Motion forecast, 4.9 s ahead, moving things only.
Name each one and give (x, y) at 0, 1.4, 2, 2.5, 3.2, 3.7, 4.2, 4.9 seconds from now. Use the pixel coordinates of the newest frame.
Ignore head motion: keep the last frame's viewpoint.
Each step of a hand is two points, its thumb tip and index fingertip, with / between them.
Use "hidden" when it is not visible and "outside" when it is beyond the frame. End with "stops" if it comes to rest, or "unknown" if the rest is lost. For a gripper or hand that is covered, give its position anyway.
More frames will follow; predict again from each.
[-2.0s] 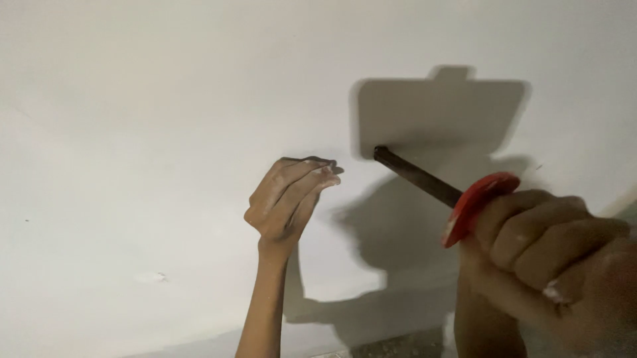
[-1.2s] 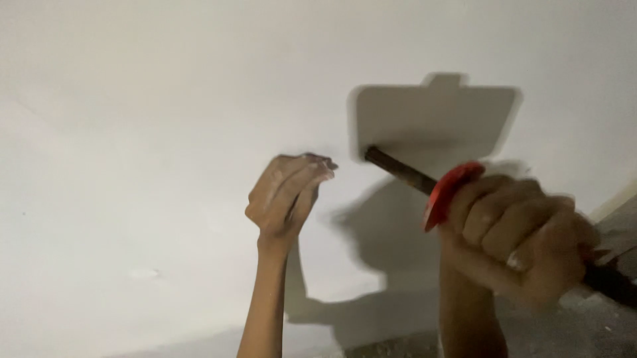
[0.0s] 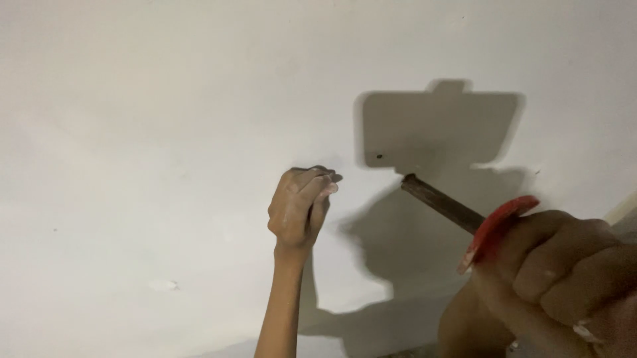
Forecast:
steel chisel with red hand guard: (532, 257) (443, 170) (507, 211) (450, 167) (462, 180) (440, 171) (469, 258) (422, 316)
left hand: (326, 174)/(326, 177) (320, 167)/(320, 168) (330, 170)/(334, 173) (340, 167)/(335, 169) (341, 176)/(348, 178) (341, 174)/(340, 173) (351, 184)/(343, 184) (353, 294)/(349, 293)
right hand: (444, 182)/(460, 204) (437, 153)/(445, 180) (440, 145)/(444, 174) (441, 154)/(444, 182) (482, 180)/(480, 205) (473, 153)/(467, 186) (463, 236)/(474, 248) (442, 313)/(415, 320)

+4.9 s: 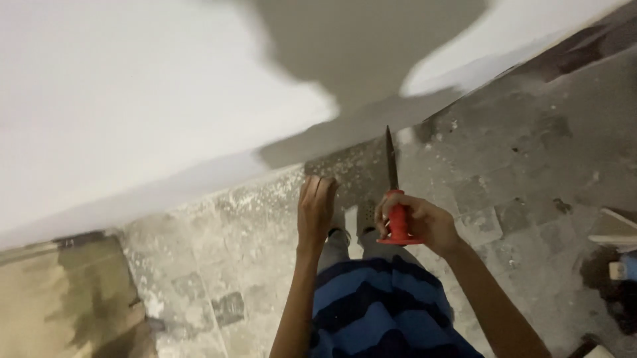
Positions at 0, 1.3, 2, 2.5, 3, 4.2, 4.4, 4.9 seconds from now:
steel chisel with red hand guard: (398, 215) (462, 194) outside outside outside outside outside outside
left hand: (336, 185)/(332, 184) (338, 164)/(341, 150) (487, 17)/(511, 10) outside/(488, 9) outside outside outside (482, 18)/outside
right hand: (416, 214)/(391, 218) (454, 213)/(446, 200) outside outside outside outside outside outside

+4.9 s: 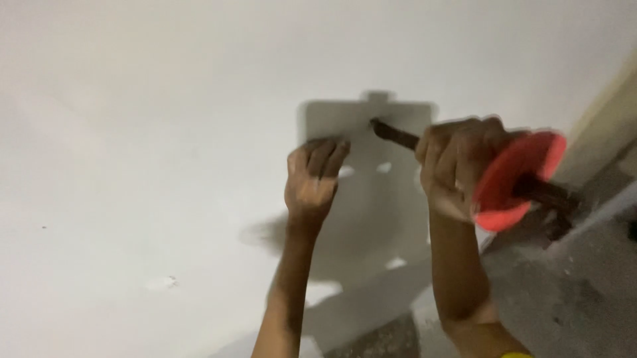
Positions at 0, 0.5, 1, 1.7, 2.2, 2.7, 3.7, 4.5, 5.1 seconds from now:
steel chisel with red hand guard: (473, 167) (525, 200) (495, 156) (497, 180) (472, 164) (446, 139) (469, 133) (430, 146) (425, 137)
right hand: (505, 192)/(490, 180) (561, 201)/(519, 221) (522, 182)/(498, 183) (503, 229)/(496, 195) (510, 201)/(485, 190) (453, 134)/(435, 137) (466, 120)/(452, 136) (423, 122)/(420, 135) (430, 124)/(422, 140)

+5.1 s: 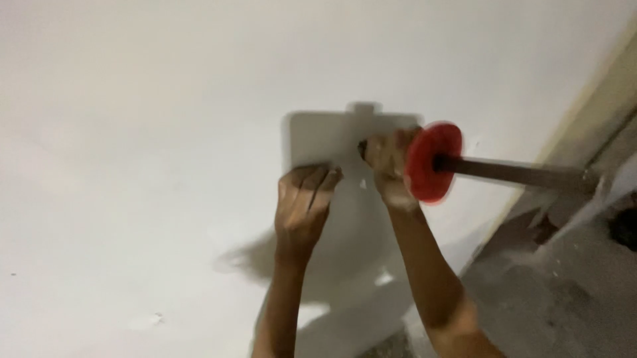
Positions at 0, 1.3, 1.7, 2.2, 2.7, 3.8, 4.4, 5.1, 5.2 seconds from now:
steel chisel with red hand guard: (410, 159) (439, 160) (410, 149) (445, 161) (443, 153) (423, 144) (422, 147) (401, 181) (404, 214)
left hand: (335, 181)/(335, 174) (340, 180)/(334, 171) (339, 182)/(337, 172) (340, 177)/(337, 171) (339, 179)/(333, 170) (339, 179)/(336, 173) (334, 182)/(333, 175) (327, 192)/(327, 186) (329, 214)/(327, 208)
right hand: (413, 148)/(407, 161) (441, 154)/(430, 165) (406, 132)/(400, 146) (448, 148)/(436, 158) (445, 138)/(433, 149) (423, 121)/(415, 135) (415, 127)/(406, 140) (381, 171)/(389, 182) (382, 211)/(395, 214)

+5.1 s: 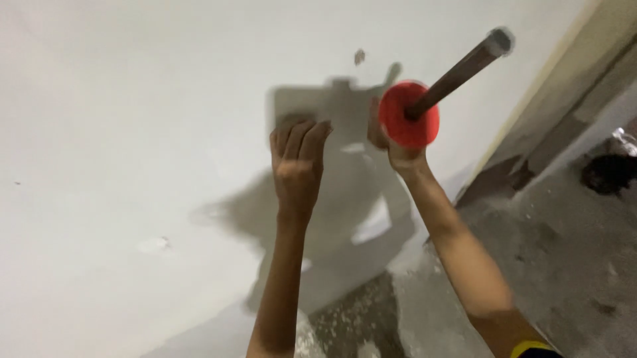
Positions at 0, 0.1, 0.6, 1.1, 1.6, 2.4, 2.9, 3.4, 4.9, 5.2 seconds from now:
steel chisel with red hand guard: (400, 121) (400, 155) (401, 283) (406, 295) (399, 267) (399, 207) (430, 204) (442, 193) (428, 197) (416, 192)
left hand: (326, 132)/(327, 126) (326, 156)/(325, 149) (344, 251)/(342, 246) (350, 289)/(349, 280) (341, 281)/(339, 272) (326, 210)/(319, 208) (343, 170)/(333, 171) (343, 169)/(331, 168) stops
right hand: (381, 111)/(387, 123) (378, 153)/(391, 156) (390, 280)/(388, 273) (403, 304)/(405, 290) (395, 282)/(397, 259) (404, 198)/(414, 217) (452, 201)/(450, 220) (449, 200)/(448, 214) (420, 196)/(427, 210) (409, 190)/(418, 204)

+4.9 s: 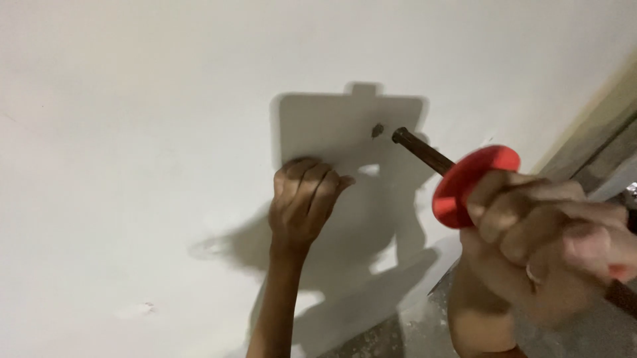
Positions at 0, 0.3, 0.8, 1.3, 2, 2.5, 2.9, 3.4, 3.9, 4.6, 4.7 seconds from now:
steel chisel with red hand guard: (518, 221) (495, 211) (502, 176) (486, 171) (480, 180) (483, 162) (438, 149) (446, 166) (455, 170) (423, 198) (437, 221)
left hand: (355, 181)/(336, 178) (354, 180)/(336, 179) (361, 186)/(341, 182) (364, 184)/(346, 183) (363, 181)/(346, 183) (361, 180)/(344, 180) (363, 182)/(345, 184) (362, 188)/(347, 184) (364, 185)/(347, 182) (357, 184)/(341, 184) (360, 199)/(346, 195)
right hand: (504, 219)/(512, 246) (482, 206)/(496, 234) (546, 166)/(532, 201) (527, 162)/(513, 203) (501, 150)/(496, 194) (521, 136)/(510, 184) (479, 126)/(469, 169) (475, 145)/(466, 193) (465, 136)/(457, 182) (412, 167)/(428, 200) (417, 196)/(433, 219)

